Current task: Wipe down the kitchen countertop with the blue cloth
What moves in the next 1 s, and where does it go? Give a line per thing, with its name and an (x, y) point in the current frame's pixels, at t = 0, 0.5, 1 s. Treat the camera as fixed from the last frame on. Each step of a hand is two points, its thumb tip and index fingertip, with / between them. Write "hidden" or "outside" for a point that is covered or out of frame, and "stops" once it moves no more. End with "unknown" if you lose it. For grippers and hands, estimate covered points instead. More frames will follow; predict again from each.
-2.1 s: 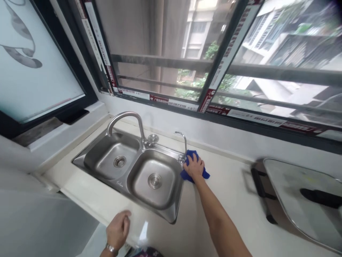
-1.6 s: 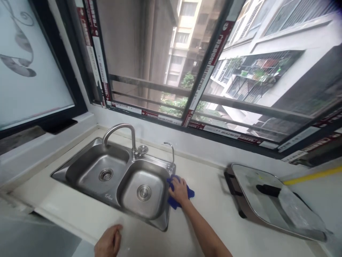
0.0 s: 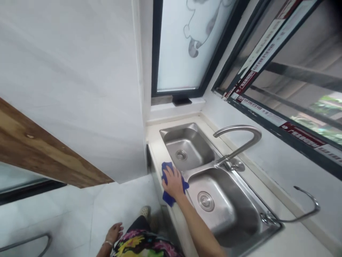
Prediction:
blue cloth: (173, 183) (175, 196) (164, 168)
left hand: (124, 216)/(123, 223) (108, 164)/(109, 162) (108, 130)/(114, 129)
right hand: (164, 180)/(164, 170) (168, 191)/(166, 180) (159, 166)/(157, 157)

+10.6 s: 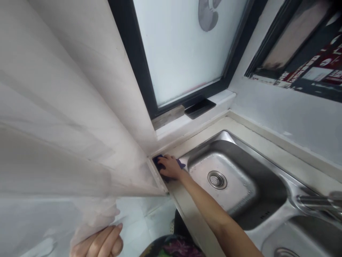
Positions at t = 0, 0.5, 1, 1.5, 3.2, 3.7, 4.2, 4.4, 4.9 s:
blue cloth: (166, 164) (174, 183) (199, 228) outside outside outside (213, 243) outside outside
left hand: (109, 231)/(119, 228) (111, 234)/(120, 230) (114, 235)/(122, 234) (119, 232)/(122, 231) outside outside outside outside outside
right hand: (161, 172)/(157, 166) (171, 183)/(165, 179) (202, 241)/(190, 228) outside outside outside (205, 254)/(196, 228) outside/(205, 251) outside

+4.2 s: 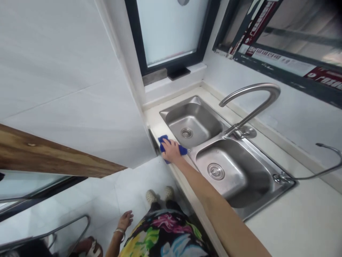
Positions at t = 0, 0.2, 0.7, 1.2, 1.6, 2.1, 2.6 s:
blue cloth: (170, 148) (173, 153) (224, 234) (231, 236) (196, 179) (180, 153) (206, 209)
left hand: (134, 211)/(133, 213) (134, 214)/(132, 215) (135, 203)/(136, 202) (134, 214)/(134, 214) (132, 213)/(133, 212) (131, 220)/(131, 221) (135, 210)/(136, 211)
right hand: (164, 152)/(162, 143) (165, 160)/(165, 151) (216, 242)/(211, 232) (222, 232)/(222, 218) (189, 181)/(187, 170) (172, 153)/(171, 146) (204, 216)/(195, 206)

